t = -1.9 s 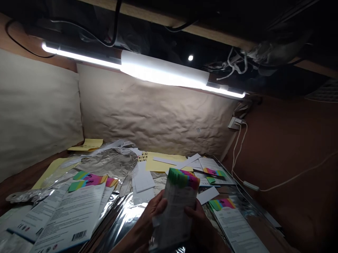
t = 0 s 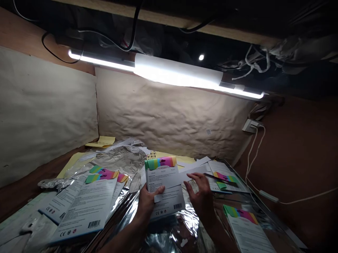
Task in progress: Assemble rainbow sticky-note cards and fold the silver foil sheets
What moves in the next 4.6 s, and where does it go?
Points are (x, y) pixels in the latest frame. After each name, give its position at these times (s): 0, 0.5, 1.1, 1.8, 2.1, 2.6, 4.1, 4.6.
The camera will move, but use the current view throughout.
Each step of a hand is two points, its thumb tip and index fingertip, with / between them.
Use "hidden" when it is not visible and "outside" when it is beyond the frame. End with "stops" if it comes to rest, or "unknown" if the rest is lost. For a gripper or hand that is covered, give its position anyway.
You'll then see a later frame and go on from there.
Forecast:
stack of rainbow-topped cards: (164, 187) (181, 200) (182, 197) (184, 199) (184, 201) (188, 192) (185, 210) (182, 207)
white paper strip: (177, 179) (175, 197) (182, 197) (183, 201) (183, 205) (188, 198) (188, 210) (187, 213)
small white sticker: (158, 198) hidden hidden hidden hidden (160, 204) (165, 213) (168, 217)
left hand: (165, 185)/(159, 180) (176, 208)/(172, 194) (181, 208)/(179, 194) (182, 209)/(181, 199) (182, 212)/(181, 201) (169, 191)/(166, 188) (178, 203)/(182, 201) (182, 207)/(180, 200)
right hand: (186, 180)/(186, 173) (188, 203)/(187, 196) (183, 210)/(183, 204) (183, 210)/(182, 201) (183, 214)/(182, 203) (193, 200)/(189, 186) (190, 209)/(183, 197) (186, 209)/(180, 197)

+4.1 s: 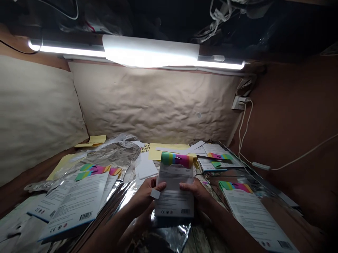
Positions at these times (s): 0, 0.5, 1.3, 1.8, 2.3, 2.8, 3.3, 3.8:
stack of rainbow-topped cards: (175, 188) (173, 186) (170, 184) (168, 186) (170, 184) (170, 187) stops
white paper strip: (175, 186) (174, 189) (171, 185) (168, 184) (169, 186) (171, 186) stops
left hand: (167, 183)/(173, 181) (171, 186)/(171, 181) (171, 184)/(169, 180) (167, 180)/(166, 177) (171, 183)/(171, 180) stops
right hand: (180, 186)/(174, 177) (175, 187)/(171, 177) (178, 186)/(174, 178) (180, 178)/(183, 165) (165, 195)/(160, 196) (182, 183)/(180, 185) (180, 183)/(178, 185) (176, 180)/(183, 162)

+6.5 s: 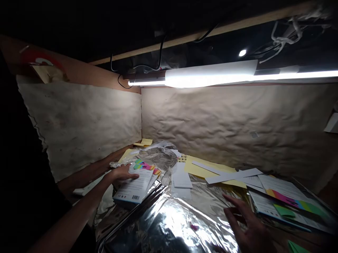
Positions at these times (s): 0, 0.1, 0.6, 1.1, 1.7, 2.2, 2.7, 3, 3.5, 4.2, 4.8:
stack of rainbow-topped cards: hidden hidden (137, 181) (141, 176) (208, 202) (221, 205) (204, 207) (208, 214) (211, 209) (209, 208) (210, 211)
rainbow-topped card: (283, 191) (283, 191) (283, 191) (283, 191) (283, 191) (283, 191) (283, 191) (283, 191) (283, 191) (276, 189) (305, 198)
right hand: (228, 207)/(224, 195) (225, 208)/(221, 197) (216, 215)/(210, 205) (216, 215)/(209, 206) (216, 213)/(219, 190) (236, 205)/(226, 195) (277, 215)/(278, 203) outside outside (279, 197)/(272, 185) (337, 187)/(329, 189)

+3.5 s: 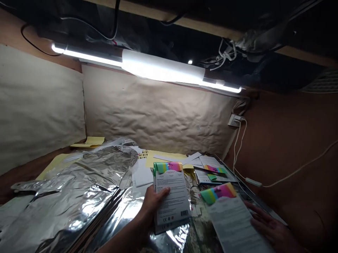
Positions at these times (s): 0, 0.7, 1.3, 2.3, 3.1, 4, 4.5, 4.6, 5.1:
stack of rainbow-topped cards: (171, 196) (170, 196) (170, 198) (179, 192) (182, 204) (170, 187) (156, 178) (154, 176) (162, 184)
rainbow-topped card: (212, 165) (209, 165) (222, 167) (204, 165) stops
white paper strip: (191, 158) (191, 158) (191, 158) (191, 158) (191, 158) (182, 164) (177, 168) (188, 162) (164, 174)
left hand: (172, 186)/(169, 186) (170, 185)/(166, 185) (170, 185)/(167, 184) (179, 196)/(173, 176) (177, 194)/(181, 175) (169, 187)/(165, 179) unknown
right hand: (252, 216)/(244, 202) (211, 170)/(207, 163) (235, 157)/(232, 159) (187, 195)/(184, 183) (188, 200)/(185, 197) (179, 195)/(175, 176) (180, 170)/(174, 168) (181, 167)/(177, 167) (180, 175)/(173, 172)

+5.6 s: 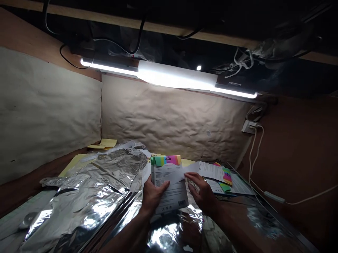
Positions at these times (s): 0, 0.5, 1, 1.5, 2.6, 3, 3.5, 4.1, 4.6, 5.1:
stack of rainbow-topped cards: (169, 186) (183, 191) (192, 194) (189, 198) (195, 203) (201, 213) (194, 211) stops
white paper strip: (174, 174) (183, 187) (191, 190) (189, 195) (195, 195) (197, 202) (225, 206) stops
white label sheet: (152, 180) (152, 180) (152, 180) (152, 180) (152, 180) (152, 180) (154, 181) (156, 167) (167, 152) (158, 184)
left hand: (171, 181)/(164, 176) (178, 192)/(172, 182) (181, 195)/(178, 189) (184, 202)/(182, 192) (186, 196)/(181, 185) (182, 215)/(184, 204) (143, 183)/(145, 174) (150, 183)/(145, 165) (153, 181)/(147, 168) (155, 173)/(151, 170)
right hand: (187, 184)/(182, 173) (187, 190)/(187, 181) (187, 201)/(184, 191) (185, 204)/(185, 196) (196, 199)/(193, 186) (202, 202)/(203, 190) (163, 191)/(160, 185) (165, 166)/(164, 169) (178, 148)/(178, 149) (161, 168)/(159, 167)

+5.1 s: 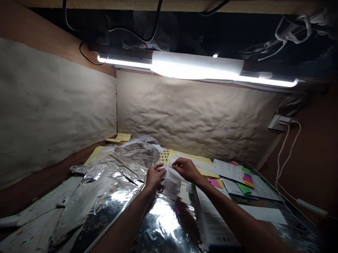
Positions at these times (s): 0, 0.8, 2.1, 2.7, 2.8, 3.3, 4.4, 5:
stack of rainbow-topped cards: (218, 213) (218, 213) (218, 213) (228, 216) (227, 215) (222, 212) (214, 200) (217, 201)
white paper strip: (259, 214) (259, 214) (259, 214) (250, 211) (231, 204) (218, 204) (213, 197) (214, 199)
small white sticker: hidden (163, 168) (159, 168) hidden hidden hidden (195, 212) hidden
left hand: (169, 168)/(164, 165) (171, 171)/(165, 163) (166, 162)/(163, 159) (209, 224)/(209, 207) (208, 227)/(209, 207) (207, 231)/(208, 207) (206, 198)/(199, 187) (209, 209)/(202, 188)
right hand: (175, 164)/(173, 163) (169, 170)/(167, 171) (193, 182)/(188, 177) (246, 199)/(246, 206) (240, 199)/(238, 203) (223, 201)/(227, 193) (216, 198)/(218, 183) (213, 203)/(216, 192)

